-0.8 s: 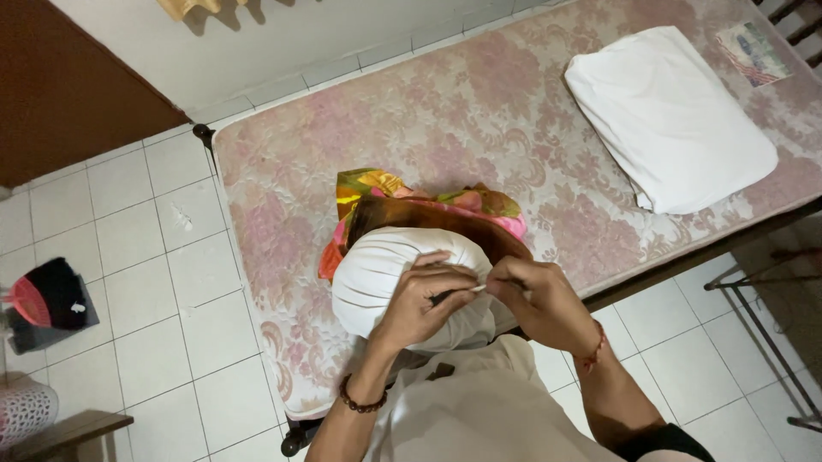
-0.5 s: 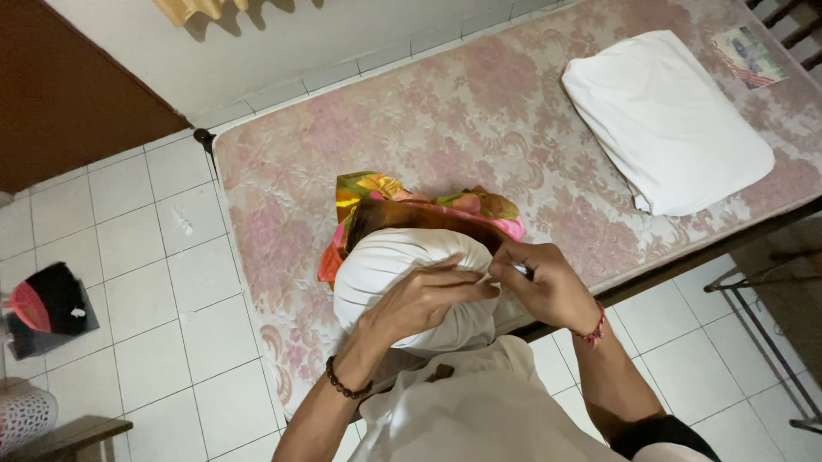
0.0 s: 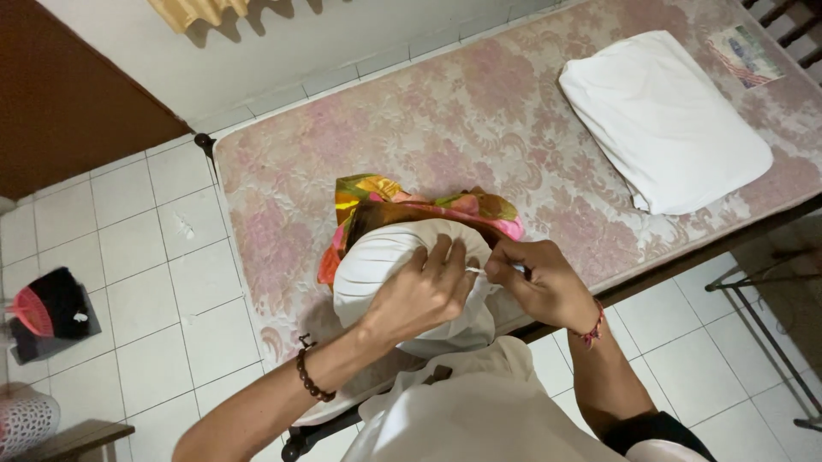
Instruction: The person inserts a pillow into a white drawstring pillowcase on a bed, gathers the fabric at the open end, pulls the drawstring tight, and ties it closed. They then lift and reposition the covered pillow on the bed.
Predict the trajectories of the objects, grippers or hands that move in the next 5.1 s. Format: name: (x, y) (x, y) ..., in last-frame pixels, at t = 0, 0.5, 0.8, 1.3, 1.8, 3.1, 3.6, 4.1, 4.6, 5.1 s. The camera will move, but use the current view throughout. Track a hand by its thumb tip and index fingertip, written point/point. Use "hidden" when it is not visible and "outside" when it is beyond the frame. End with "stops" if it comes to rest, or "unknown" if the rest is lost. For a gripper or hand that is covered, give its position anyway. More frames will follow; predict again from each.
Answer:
bolster pillow in white drawstring pillowcase: (412, 285) (405, 297) (406, 288) (401, 282) stops
left hand: (452, 283)/(462, 263) (425, 333)/(430, 308) (423, 300)/(423, 292) (435, 289)/(431, 288) (441, 294)/(434, 294) (422, 273)/(407, 263) (432, 300)/(438, 276) (431, 296)/(431, 282) (425, 301)/(429, 284) (428, 299)/(417, 289)
right hand: (489, 266)/(496, 271) (455, 273)/(467, 279) (458, 277)/(466, 280) (435, 317)/(438, 313) (442, 294)/(440, 283) (442, 293)/(447, 286) (448, 283)/(451, 274) (465, 295)/(461, 281) (481, 269)/(461, 250) (441, 295)/(435, 287)

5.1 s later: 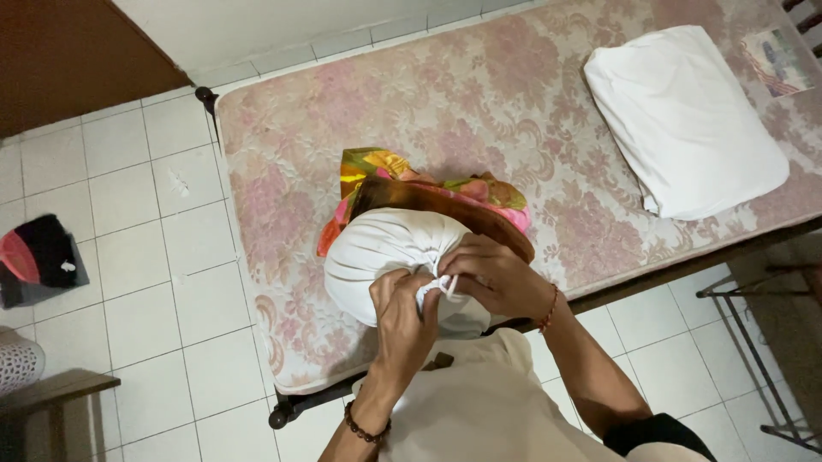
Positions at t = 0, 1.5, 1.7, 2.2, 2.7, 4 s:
left hand: (436, 287)/(426, 276) (439, 294)/(437, 280) (437, 291)/(432, 276) (435, 281)/(428, 260) (434, 283)/(432, 269) (380, 273)/(353, 239)
right hand: (450, 284)/(445, 275) (451, 274)/(447, 266) (453, 294)/(440, 278) (446, 291)/(444, 270) (448, 297)/(447, 276) (455, 276)/(467, 232)

